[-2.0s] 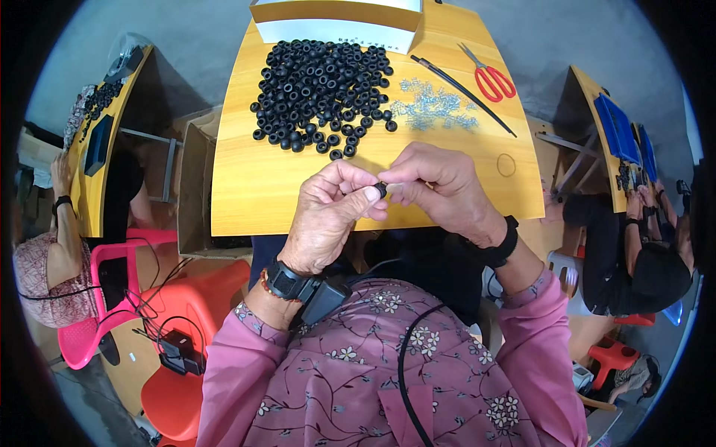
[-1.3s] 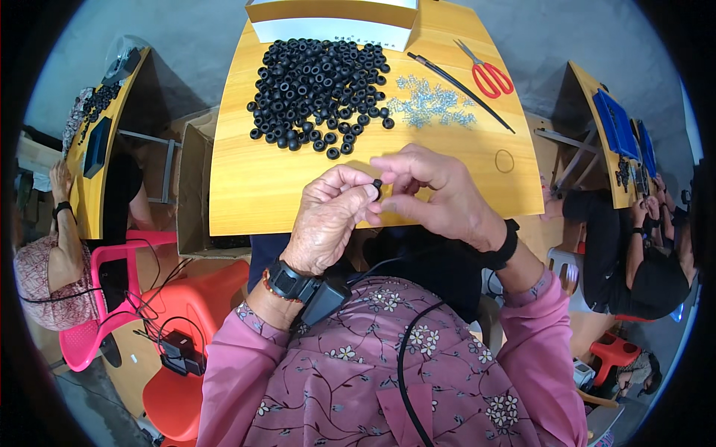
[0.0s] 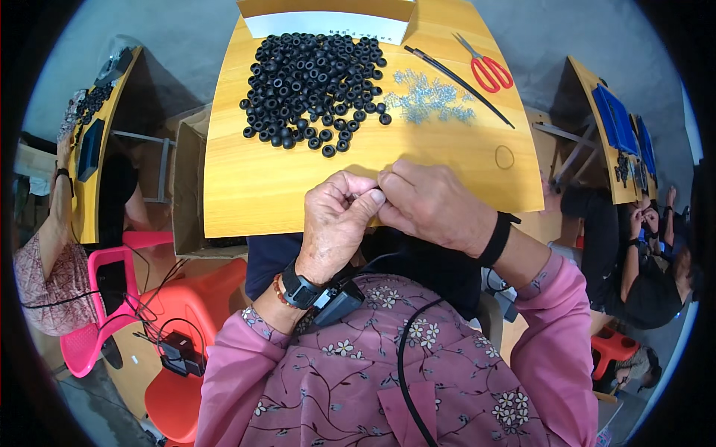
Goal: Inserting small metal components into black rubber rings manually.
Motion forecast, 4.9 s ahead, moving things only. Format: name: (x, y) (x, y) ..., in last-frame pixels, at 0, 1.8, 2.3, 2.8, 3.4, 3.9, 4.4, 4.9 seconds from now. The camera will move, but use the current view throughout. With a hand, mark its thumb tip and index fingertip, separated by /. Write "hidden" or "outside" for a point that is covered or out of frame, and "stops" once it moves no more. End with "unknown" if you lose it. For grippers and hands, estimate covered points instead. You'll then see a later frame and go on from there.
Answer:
black rubber ring: (378, 192) (192, 149) hidden hidden hidden hidden hidden hidden
black rubber ring: (342, 145) (342, 145) (346, 152) (382, 183) (375, 175) stops
left hand: (379, 195)/(378, 190) (190, 154)/(182, 153) (195, 159)/(181, 152) (377, 189)/(372, 182) (374, 180)/(373, 172) (368, 178)/(370, 168) (373, 180)/(367, 167) (374, 181)/(365, 173)
right hand: (385, 209)/(394, 195) (363, 159)/(361, 148) (357, 155)/(354, 147) (388, 199)/(389, 187) (433, 124)/(435, 120) (438, 125)/(441, 123) (414, 159)/(419, 154) (392, 189)/(402, 178)

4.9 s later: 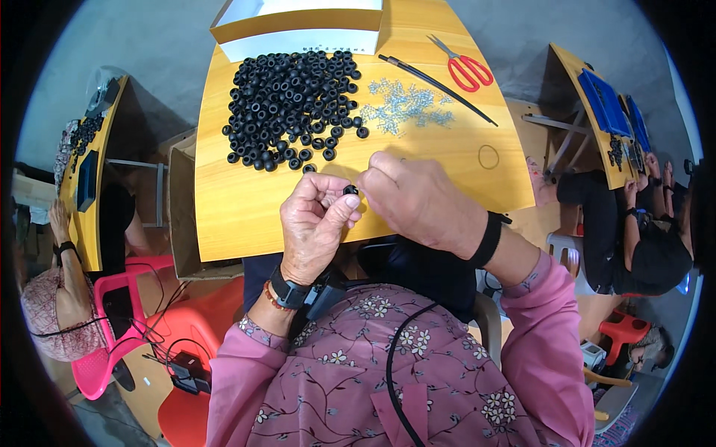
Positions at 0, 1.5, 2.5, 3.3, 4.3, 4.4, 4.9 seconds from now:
left hand: (354, 196)/(346, 189) (354, 201)/(354, 197) (367, 205)/(364, 198) (355, 199)/(355, 189) (349, 196)/(351, 185) stops
right hand: (372, 202)/(380, 191) (404, 139)/(400, 138) (341, 109)/(333, 108) (357, 149)/(349, 142) (365, 186)/(357, 176) (364, 185)/(355, 176) (364, 187)/(350, 183)

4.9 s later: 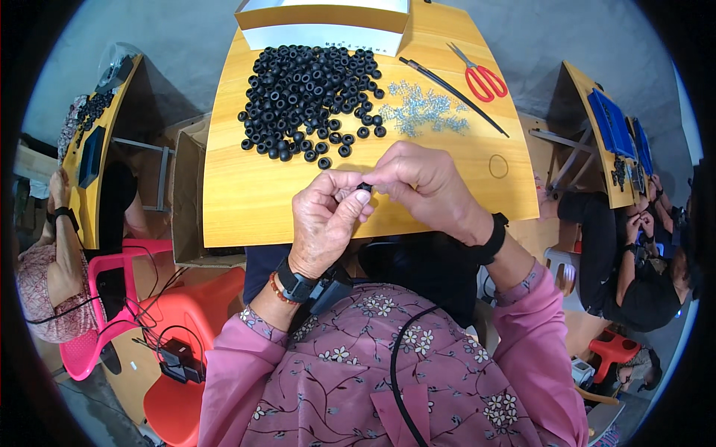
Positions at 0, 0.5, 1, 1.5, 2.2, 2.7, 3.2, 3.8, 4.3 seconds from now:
right hand: (379, 185)/(366, 180) (380, 188)/(370, 184) (380, 189)/(377, 187) (381, 190)/(380, 188) (377, 194)/(373, 186) (380, 200)/(373, 192) (372, 207)/(364, 188) (364, 214)/(371, 191) (367, 209)/(376, 190)

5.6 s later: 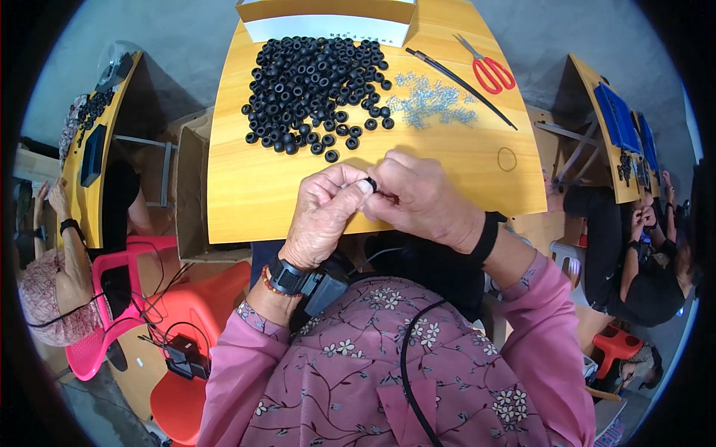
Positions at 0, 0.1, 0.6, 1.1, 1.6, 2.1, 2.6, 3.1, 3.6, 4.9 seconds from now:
right hand: (374, 200)/(386, 186) (375, 203)/(386, 187) (376, 195)/(376, 177) (385, 180)/(385, 180) (387, 178)/(384, 180) (392, 182)/(378, 173) (381, 201)/(388, 183) (370, 198)/(385, 185) stops

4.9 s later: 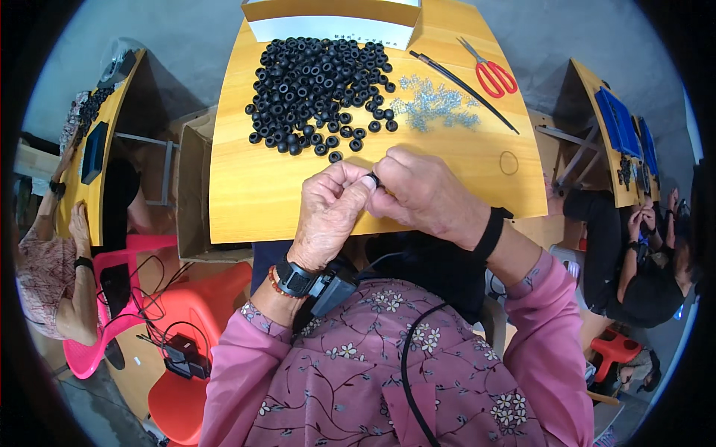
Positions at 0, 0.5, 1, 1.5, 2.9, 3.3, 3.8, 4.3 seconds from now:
black rubber ring: (373, 179) (362, 174) (352, 175) hidden hidden hidden hidden hidden
black rubber ring: (336, 156) (336, 156) (336, 156) (336, 156) (337, 177) (364, 172) (371, 177) (369, 176)
left hand: (368, 179)/(373, 185) (354, 174)/(359, 173) (343, 176)/(351, 165) (179, 199)/(174, 196) (329, 181)/(334, 170) (358, 179)/(359, 161) (369, 185)/(365, 166) (365, 181)/(362, 169)
right hand: (377, 200)/(390, 184) (381, 206)/(397, 198) (442, 133)/(442, 131) (441, 154)/(444, 154) (439, 185)/(439, 182) (432, 183)/(427, 174) (386, 172)/(379, 164) (390, 178)/(371, 165)

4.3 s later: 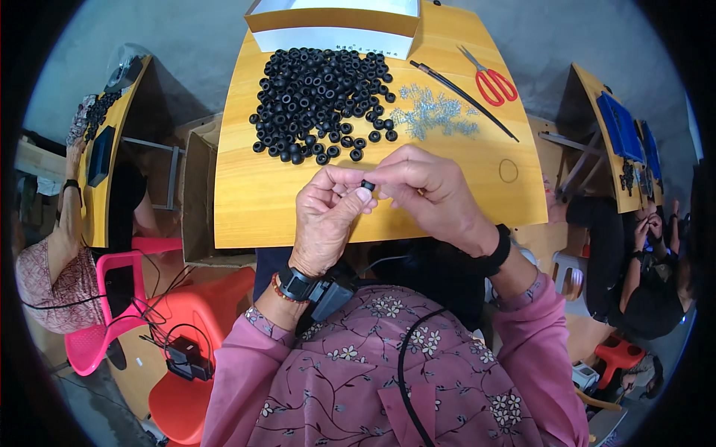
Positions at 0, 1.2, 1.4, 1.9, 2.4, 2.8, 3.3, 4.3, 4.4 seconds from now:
left hand: (365, 191)/(361, 179) (364, 187)/(362, 179) (370, 190)/(366, 184) (377, 194)/(373, 187) (379, 197)/(375, 190) stops
right hand: (388, 187)/(369, 175) (395, 117)/(385, 110) (383, 99)/(374, 96) (385, 103)/(377, 101) (384, 115)/(372, 116) (367, 108)/(355, 106) (356, 121)/(341, 119) (347, 118)/(349, 114) (348, 116)/(351, 113)

